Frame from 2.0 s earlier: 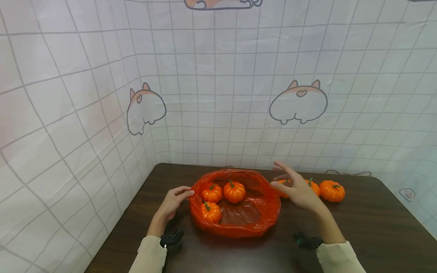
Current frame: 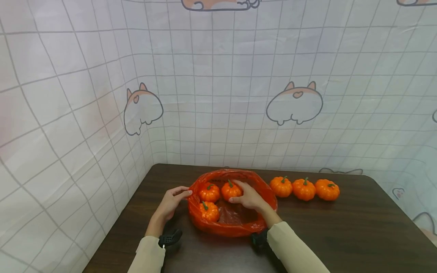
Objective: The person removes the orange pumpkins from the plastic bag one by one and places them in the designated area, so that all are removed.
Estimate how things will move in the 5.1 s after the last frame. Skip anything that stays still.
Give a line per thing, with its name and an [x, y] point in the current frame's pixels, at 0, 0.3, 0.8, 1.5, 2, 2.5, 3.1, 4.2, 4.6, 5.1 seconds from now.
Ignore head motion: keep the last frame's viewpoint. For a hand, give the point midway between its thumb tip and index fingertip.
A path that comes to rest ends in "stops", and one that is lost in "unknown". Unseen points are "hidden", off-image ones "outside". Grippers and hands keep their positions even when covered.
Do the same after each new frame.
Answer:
small orange pumpkin: [231, 191] [231, 190] [235, 190] [252, 191] [273, 190] [287, 195] [297, 199] [295, 207] stops
right hand: [229, 187] [230, 186] [235, 186] [248, 189] [268, 187] [283, 192] [291, 195] [289, 204] [290, 202] [293, 202]

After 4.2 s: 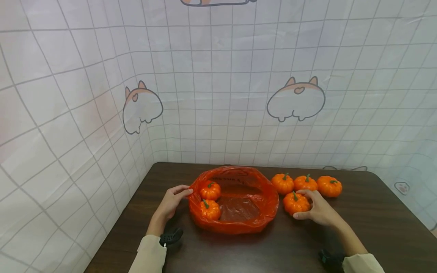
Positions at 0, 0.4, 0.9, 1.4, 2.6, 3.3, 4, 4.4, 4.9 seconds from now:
small orange pumpkin: [210, 210] [210, 210] [210, 210] [210, 210] [210, 210] [210, 210] [208, 209] [211, 208] [219, 207]
right hand: [291, 201] [292, 199] [295, 199] [296, 197] [227, 194] [211, 201] [209, 207] [212, 205] [220, 202]

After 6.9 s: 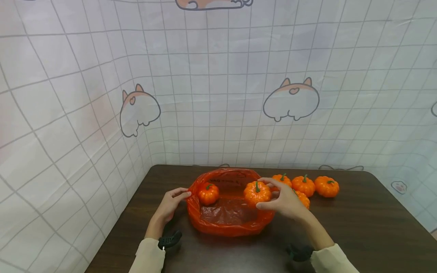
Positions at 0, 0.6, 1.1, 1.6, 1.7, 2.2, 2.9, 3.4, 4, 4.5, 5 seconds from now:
small orange pumpkin: [257, 194] [271, 187] [285, 181] [302, 181] [305, 181] [312, 184] [323, 193] [324, 198] [324, 203] stops
right hand: [255, 190] [270, 182] [285, 175] [300, 174] [303, 175] [310, 177] [320, 187] [323, 192] [323, 198] stops

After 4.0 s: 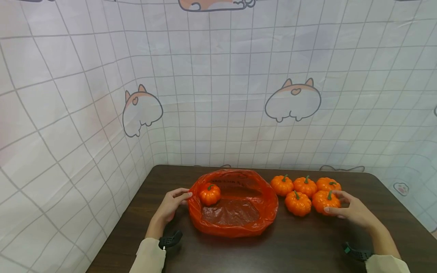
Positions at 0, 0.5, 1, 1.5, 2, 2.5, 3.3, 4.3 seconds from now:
right hand: [325, 197] [323, 199] [323, 198] [324, 198] [325, 196] [315, 182] [248, 193] [216, 190]

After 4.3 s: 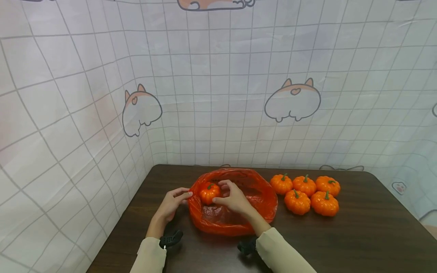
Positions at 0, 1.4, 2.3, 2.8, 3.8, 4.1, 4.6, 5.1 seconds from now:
small orange pumpkin: [210, 193] [211, 193] [226, 194] [238, 199] [267, 210] [278, 213] [299, 218] [314, 222]
right hand: [216, 189] [211, 189] [225, 190] [236, 196] [264, 206] [276, 209] [295, 212] [310, 217]

